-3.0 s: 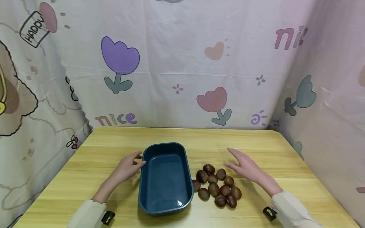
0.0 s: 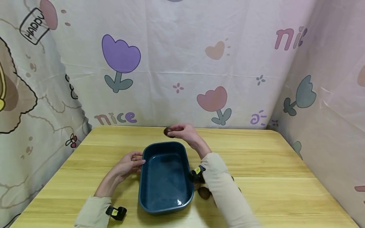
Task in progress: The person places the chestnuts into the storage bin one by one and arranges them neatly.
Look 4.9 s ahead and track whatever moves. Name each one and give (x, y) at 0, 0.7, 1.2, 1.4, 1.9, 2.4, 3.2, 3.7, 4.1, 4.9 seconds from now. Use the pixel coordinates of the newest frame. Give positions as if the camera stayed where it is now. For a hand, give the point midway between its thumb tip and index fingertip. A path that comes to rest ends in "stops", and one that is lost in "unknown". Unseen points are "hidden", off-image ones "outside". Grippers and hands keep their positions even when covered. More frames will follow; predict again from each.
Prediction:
dark brown chestnut: (168, 132) (156, 148) (156, 155) (154, 155) (154, 158) stops
right hand: (165, 133) (152, 149) (151, 155) (148, 157) (148, 158) (142, 143) (162, 143) (187, 162) (195, 168) (197, 179)

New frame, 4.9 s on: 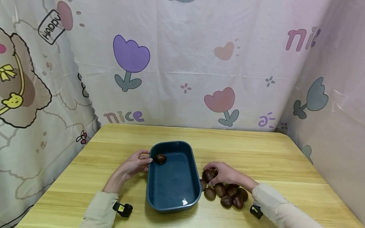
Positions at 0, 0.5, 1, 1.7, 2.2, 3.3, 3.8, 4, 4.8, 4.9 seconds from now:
dark brown chestnut: (208, 176) (208, 175) (208, 164) (202, 138) (185, 129) (167, 148) (169, 153) (170, 154) (171, 158) (171, 158)
right hand: (203, 180) (203, 179) (203, 166) (199, 139) (181, 129) (162, 148) (164, 154) (165, 156) (164, 147) (164, 144)

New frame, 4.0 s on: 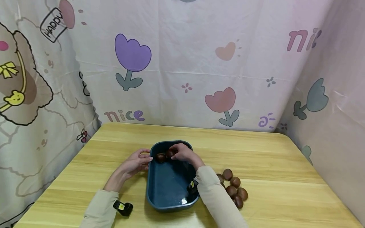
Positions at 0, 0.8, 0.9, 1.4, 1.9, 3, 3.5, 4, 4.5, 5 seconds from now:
brown chestnut: (235, 182) (235, 182) (235, 182) (235, 182) (235, 182) (235, 182) (235, 181) (235, 178) (228, 168) (216, 149)
right hand: (166, 155) (165, 146) (165, 144) (167, 141) (185, 158) (233, 184) (232, 185) (230, 181) (224, 169) (211, 151)

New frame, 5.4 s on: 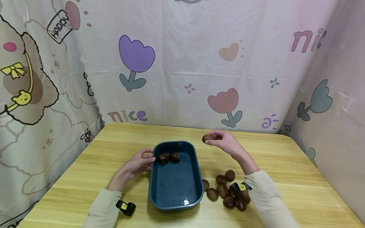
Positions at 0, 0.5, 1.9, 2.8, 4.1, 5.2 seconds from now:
brown chestnut: (207, 139) (191, 134) (179, 149) (183, 153) (186, 159) (186, 159)
right hand: (202, 140) (186, 135) (172, 149) (175, 147) (200, 150) (228, 180)

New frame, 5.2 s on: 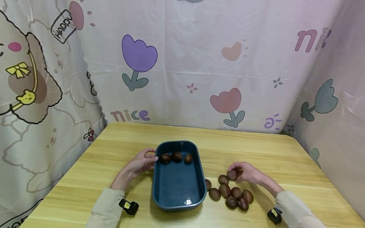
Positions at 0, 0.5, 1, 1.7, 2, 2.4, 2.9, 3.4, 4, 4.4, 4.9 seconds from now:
brown chestnut: (232, 175) (229, 160) (212, 143) (187, 133) (176, 136) (168, 146) (167, 156) (167, 163) (165, 167) stops
right hand: (230, 181) (224, 165) (208, 145) (181, 135) (170, 138) (163, 146) (164, 158) (162, 166) (163, 166) (164, 165) (164, 146)

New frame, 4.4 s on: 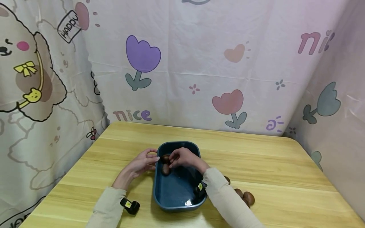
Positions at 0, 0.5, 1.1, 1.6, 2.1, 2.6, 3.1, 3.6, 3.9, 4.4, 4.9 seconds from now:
brown chestnut: (228, 180) (228, 180) (228, 180) (228, 180) (225, 179) (225, 177) (224, 175) (216, 164) (210, 158) (195, 153) (180, 157)
right hand: (165, 165) (166, 146) (194, 155) (215, 176) (220, 181) (220, 179) (219, 178) (210, 167) (205, 160) (191, 154) (175, 158)

